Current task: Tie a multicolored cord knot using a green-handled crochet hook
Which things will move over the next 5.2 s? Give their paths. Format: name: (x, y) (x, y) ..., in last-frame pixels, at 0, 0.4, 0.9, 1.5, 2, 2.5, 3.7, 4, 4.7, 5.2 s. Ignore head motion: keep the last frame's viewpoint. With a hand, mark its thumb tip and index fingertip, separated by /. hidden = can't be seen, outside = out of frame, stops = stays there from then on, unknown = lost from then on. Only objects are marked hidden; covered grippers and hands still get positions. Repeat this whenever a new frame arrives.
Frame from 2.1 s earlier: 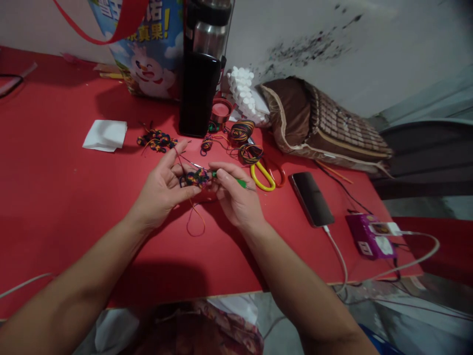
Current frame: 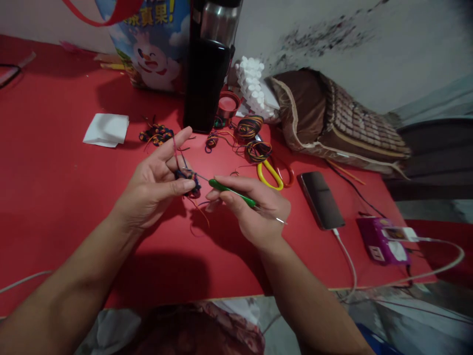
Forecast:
green-handled crochet hook: (233, 194) (237, 193) (237, 196) (242, 193) (235, 195) (232, 204) (240, 201) (239, 202) stops
multicolored cord knot workpiece: (188, 181) (185, 181) (174, 182) (182, 185) (188, 179) (193, 183) (178, 185) (174, 184) (183, 180) (176, 183)
left hand: (202, 182)/(194, 130) (197, 180)/(193, 131) (180, 183)/(196, 139) (194, 189)/(204, 146) (205, 176)/(202, 140) (211, 175)/(199, 141) (183, 182)/(204, 153) (180, 182)/(203, 153) (195, 179)/(195, 136) (180, 176)/(196, 141)
right hand: (217, 193)/(214, 178) (221, 191)/(219, 178) (221, 193)/(216, 182) (231, 187)/(223, 183) (224, 184)/(215, 181) (214, 191)/(203, 182) (223, 197)/(210, 188) stops

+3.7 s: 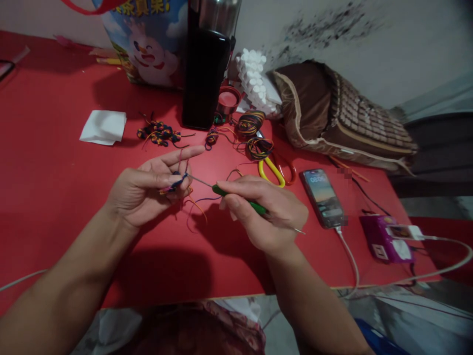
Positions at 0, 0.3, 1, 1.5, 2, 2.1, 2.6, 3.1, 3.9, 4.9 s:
green-handled crochet hook: (241, 200) (239, 201) (235, 198) (236, 199) (244, 194) (238, 190) (232, 190) (240, 199) (241, 196) (234, 195)
multicolored cord knot workpiece: (177, 183) (173, 182) (182, 178) (174, 181) (176, 183) (186, 180) (197, 185) (183, 183) (191, 185) (199, 192)
left hand: (182, 181)/(203, 150) (179, 181)/(202, 150) (194, 177)/(194, 133) (179, 175)/(195, 138) (184, 179)/(200, 144) (197, 178)/(199, 141) (214, 180)/(206, 141) (193, 175)/(198, 141) (209, 182)/(211, 149) (218, 205)/(217, 145)
right hand: (222, 196)/(209, 187) (221, 197)/(208, 188) (218, 192)/(208, 182) (219, 194)/(209, 185) (229, 189)/(222, 181) (229, 183)/(219, 177) (221, 184)/(215, 174) (223, 196)/(215, 182) (228, 189)/(222, 182) (211, 187)/(205, 180)

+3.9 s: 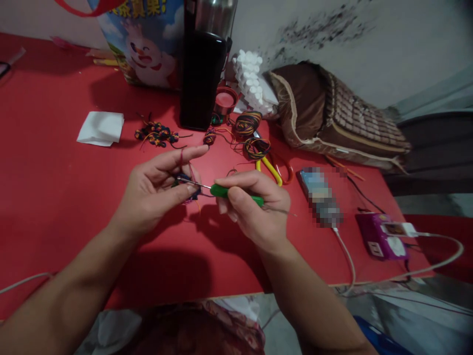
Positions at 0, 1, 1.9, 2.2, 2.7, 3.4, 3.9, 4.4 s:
green-handled crochet hook: (238, 195) (232, 194) (252, 187) (246, 192) (243, 187) (233, 188) (236, 185) (248, 187)
multicolored cord knot workpiece: (188, 185) (197, 192) (218, 193) (206, 182) (203, 182) (200, 191) (204, 184) (198, 189)
left hand: (207, 182)/(208, 149) (216, 205)/(215, 145) (213, 197)/(216, 156) (210, 189)/(199, 132) (203, 174)/(193, 140) (204, 175)/(196, 143) (205, 179)/(193, 146) (202, 178)/(196, 139)
right hand: (226, 189)/(220, 182) (209, 187)/(203, 180) (226, 182)/(227, 179) (222, 177)/(218, 174) (223, 176)/(216, 172) (206, 183)/(207, 180) (214, 178)/(213, 170) (229, 177)/(223, 178)

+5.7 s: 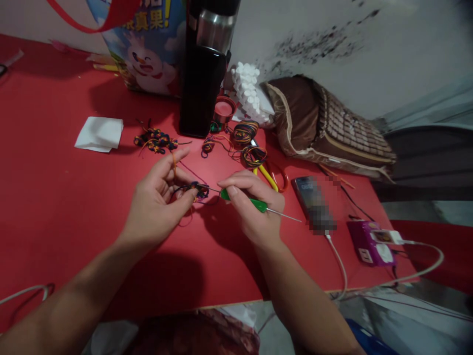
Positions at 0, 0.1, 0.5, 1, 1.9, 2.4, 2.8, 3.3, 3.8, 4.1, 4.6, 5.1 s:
green-handled crochet hook: (245, 201) (244, 201) (240, 203) (242, 201) (238, 202) (223, 208) (229, 206) (238, 202) (242, 201) (250, 191) (241, 196) (243, 202)
left hand: (201, 191)/(188, 149) (200, 191)/(189, 150) (202, 190)/(190, 149) (203, 186)/(190, 152) (205, 191)/(192, 152) (195, 181)/(185, 150) (195, 181)/(182, 146) (193, 190)/(197, 149) (192, 193)/(210, 155) (198, 195)/(210, 157) (198, 187)/(193, 146) (198, 186)/(189, 147)
right hand: (227, 186)/(217, 186) (227, 187)/(216, 188) (223, 189)/(212, 189) (226, 187)/(215, 187) (221, 188)/(212, 185) (206, 201)/(198, 187) (213, 197)/(206, 193) (222, 190)/(215, 191) (228, 178)/(219, 196) (239, 164)/(229, 188) (233, 179)/(223, 187) (228, 186)/(222, 192)

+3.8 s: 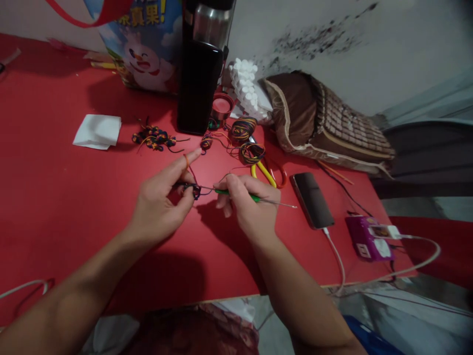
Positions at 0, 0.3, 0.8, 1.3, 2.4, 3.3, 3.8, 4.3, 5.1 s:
green-handled crochet hook: (239, 195) (247, 185) (238, 191) (240, 196) (233, 198) (216, 216) (235, 205) (243, 185) (229, 184)
left hand: (190, 189)/(207, 150) (196, 191)/(207, 153) (195, 183)/(190, 142) (196, 182)/(186, 143) (193, 181)/(182, 146) (196, 176)/(178, 139) (188, 183)/(187, 132) (199, 185)/(195, 138) (197, 187)/(194, 138)
right hand: (225, 173)/(216, 191) (235, 159)/(226, 184) (230, 174)/(220, 182) (225, 180)/(219, 187) (215, 186)/(209, 185) (196, 199)/(191, 188) (209, 195)/(203, 197) (238, 174)/(228, 176) (225, 172)/(214, 175)

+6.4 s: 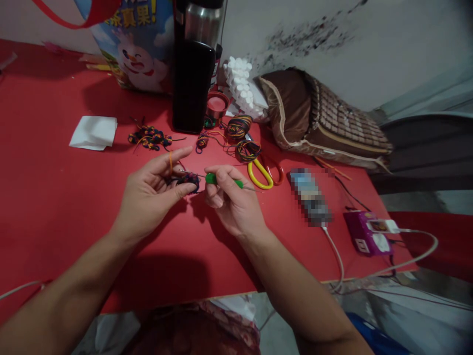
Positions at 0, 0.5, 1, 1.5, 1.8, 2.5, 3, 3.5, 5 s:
green-handled crochet hook: (225, 181) (224, 192) (224, 196) (224, 203) (229, 201) (244, 201) (242, 198) (227, 183) (227, 190)
multicolored cord knot workpiece: (188, 181) (186, 183) (190, 186) (192, 191) (187, 189) (181, 193) (185, 204) (188, 186) (195, 188)
left hand: (197, 186)/(194, 151) (196, 180)/(183, 139) (196, 179)/(188, 138) (203, 188)/(197, 142) (198, 187)/(193, 139) (191, 193)/(194, 145) (197, 205)/(208, 160) (198, 186)/(198, 144) (199, 189)/(197, 151)
right hand: (216, 169)/(207, 170) (210, 180)/(201, 176) (211, 191)/(202, 173) (208, 203)/(197, 183) (216, 201)/(203, 184) (223, 198)/(213, 190) (227, 193)/(215, 194) (224, 166)/(209, 172) (201, 190)/(209, 188)

